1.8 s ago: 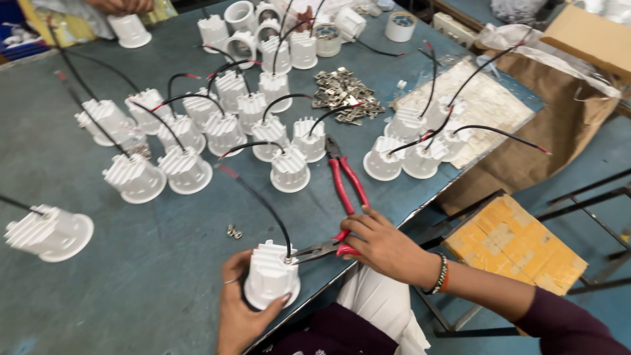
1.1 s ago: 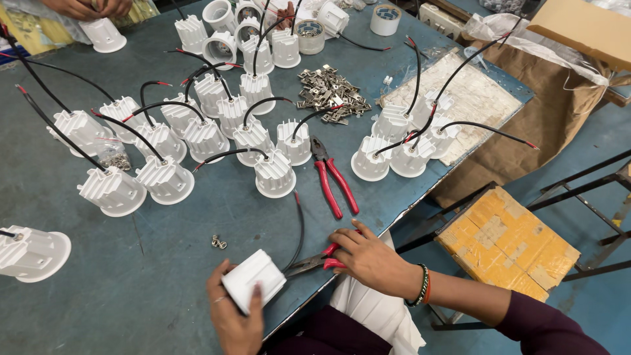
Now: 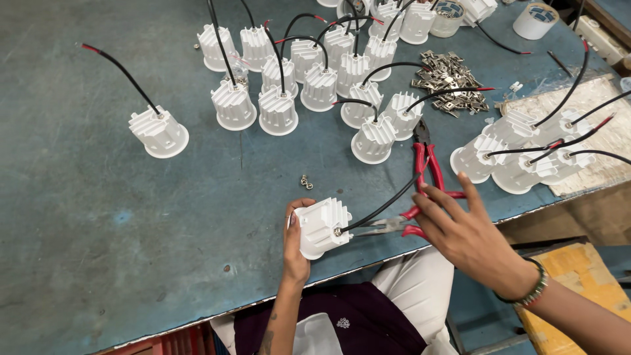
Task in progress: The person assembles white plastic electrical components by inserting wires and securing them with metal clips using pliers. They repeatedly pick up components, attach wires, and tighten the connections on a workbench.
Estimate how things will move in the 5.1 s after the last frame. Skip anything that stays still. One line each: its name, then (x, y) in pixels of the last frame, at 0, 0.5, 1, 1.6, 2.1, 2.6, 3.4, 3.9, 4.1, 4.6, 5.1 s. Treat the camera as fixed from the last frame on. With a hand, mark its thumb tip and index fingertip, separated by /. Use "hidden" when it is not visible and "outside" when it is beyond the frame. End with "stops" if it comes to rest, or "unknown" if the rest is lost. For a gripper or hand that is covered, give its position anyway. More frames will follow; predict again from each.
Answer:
white plastic lamp housing with black cable: (320, 228) (323, 231) (327, 232) (328, 232) (327, 233) (329, 239) (317, 235) (318, 235) (319, 235) (313, 233) (310, 231)
red-handled needle-nose pliers: (397, 224) (400, 228) (389, 227) (389, 229) (388, 230) (394, 250) (378, 230) (376, 231) (379, 234) (373, 225) (368, 225)
left hand: (293, 216)/(311, 204) (301, 222)/(314, 207) (307, 221)/(318, 209) (307, 222)/(319, 209) (304, 223)/(318, 210) (310, 228)/(323, 218) (288, 226)/(306, 212) (290, 226)/(308, 212) (291, 226)/(308, 212) (285, 224)/(302, 211) (281, 225)/(299, 211)
right hand: (431, 234)/(421, 213) (445, 237)/(426, 210) (435, 234)/(418, 212) (436, 234)/(421, 216) (415, 240)/(415, 210) (409, 261)/(435, 252) (424, 236)/(399, 206) (427, 233)/(398, 206) (423, 231)/(406, 206) (398, 238)/(413, 222) (417, 222)/(403, 199)

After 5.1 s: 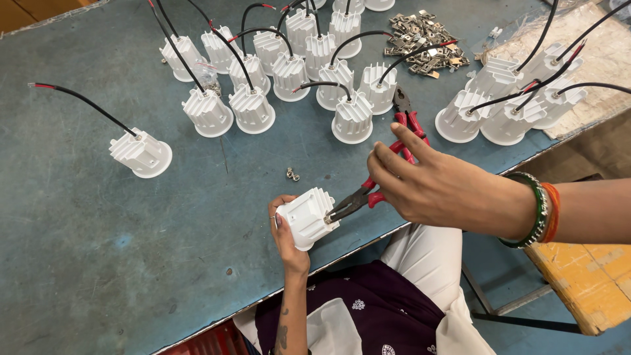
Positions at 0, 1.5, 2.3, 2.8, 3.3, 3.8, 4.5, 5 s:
white plastic lamp housing with black cable: (308, 218) (313, 218) (299, 217) (299, 217) (304, 217) (301, 219) (294, 219) (295, 219)
red-handled needle-nose pliers: (360, 198) (368, 203) (382, 156) (362, 168) (362, 168) (362, 168) (370, 172) (402, 206)
left hand: (277, 217)/(294, 200) (285, 219)/(298, 200) (269, 223)/(279, 203) (265, 222)/(279, 201) (272, 218)/(288, 199) (282, 225)/(281, 207) (265, 230)/(271, 207) (266, 228)/(272, 206)
right hand: (408, 185)/(390, 164) (407, 192)/(388, 165) (404, 172)/(418, 154) (363, 199)/(361, 186) (331, 221)/(322, 212) (327, 215)/(323, 206) (378, 181)/(388, 170) (413, 222)/(407, 211)

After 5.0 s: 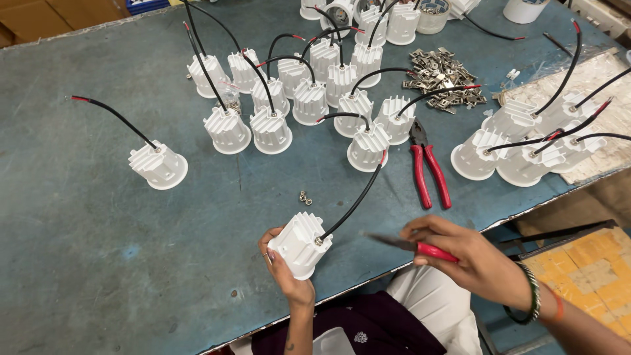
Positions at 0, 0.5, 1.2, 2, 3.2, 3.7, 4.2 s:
red-handled needle-nose pliers: (410, 247) (370, 227) (355, 225) (355, 224) (375, 237) (358, 227) (358, 225)
left hand: (270, 252)/(279, 229) (275, 249)/(285, 227) (276, 247)/(287, 226) (276, 249)/(287, 227) (284, 251)/(295, 229) (276, 251)/(284, 229) (277, 253)/(286, 229)
right hand: (420, 264)/(415, 251) (413, 225)/(419, 215) (398, 210)/(398, 196) (388, 209)/(385, 196) (407, 239)/(403, 225) (394, 221)/(385, 196) (393, 216)/(385, 200)

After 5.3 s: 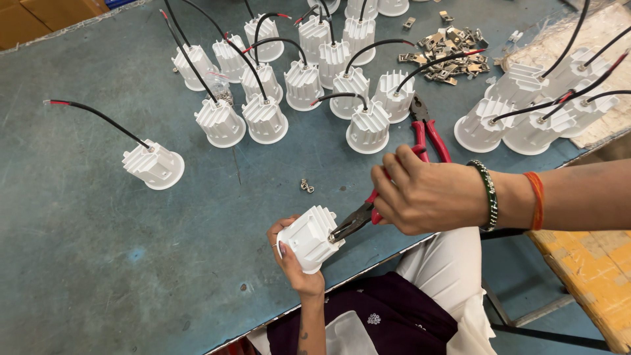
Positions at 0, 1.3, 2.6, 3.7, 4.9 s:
red-handled needle-nose pliers: (364, 213) (400, 194) (379, 180) stops
left hand: (284, 245)/(293, 221) (274, 241)/(282, 219) (283, 225)/(281, 214) (280, 223)/(280, 211) (283, 228)/(283, 214)
right hand: (391, 209)/(397, 185) (418, 211)/(420, 194) (371, 188)/(385, 178) (364, 186)/(382, 177) (361, 185)/(381, 174)

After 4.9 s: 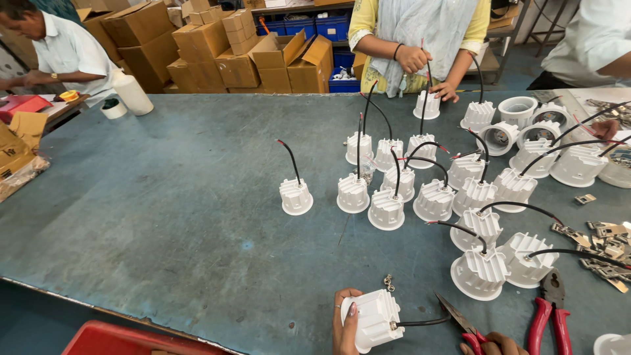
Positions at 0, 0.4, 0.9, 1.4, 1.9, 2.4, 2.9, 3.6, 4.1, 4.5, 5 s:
red-handled needle-nose pliers: (467, 327) (499, 333) outside (446, 354) (436, 341) (434, 341) (437, 341) (430, 338) (428, 338) (429, 339) (429, 344)
right hand: (449, 321)/(478, 326) (495, 347)/(506, 340) outside outside outside/(486, 333) outside/(475, 325) outside/(478, 321) (480, 354)/(473, 322) (489, 352)/(476, 323) (484, 349)/(476, 325) (475, 352)/(475, 324)

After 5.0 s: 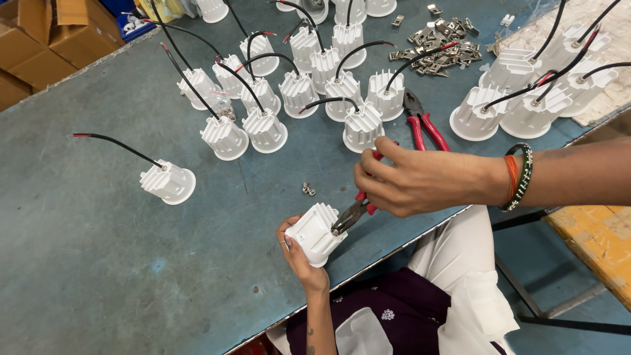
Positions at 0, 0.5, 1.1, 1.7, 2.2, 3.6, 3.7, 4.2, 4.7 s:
white plastic lamp housing with black cable: (317, 234) (317, 234) (317, 236) (315, 235) (315, 235) (315, 235) (316, 235) (317, 237) (304, 231)
red-handled needle-nose pliers: (358, 209) (358, 212) (357, 213) (355, 207) (355, 208) (356, 213) (359, 212) (360, 217) (370, 192)
left hand: (288, 238)/(297, 218) (286, 238)/(299, 217) (285, 239)/(301, 219) (286, 238)/(298, 219) (286, 238)/(299, 219) (286, 239)/(298, 219) (287, 238)/(299, 219) (291, 240)/(301, 221) (285, 239)/(280, 223)
right hand: (388, 188)/(377, 168) (391, 189)/(385, 163) (386, 189)/(380, 160) (401, 180)/(406, 164) (394, 183)/(370, 160) (387, 191)/(381, 170) (386, 196)/(385, 171) (386, 194)/(390, 166) (402, 205)/(405, 186)

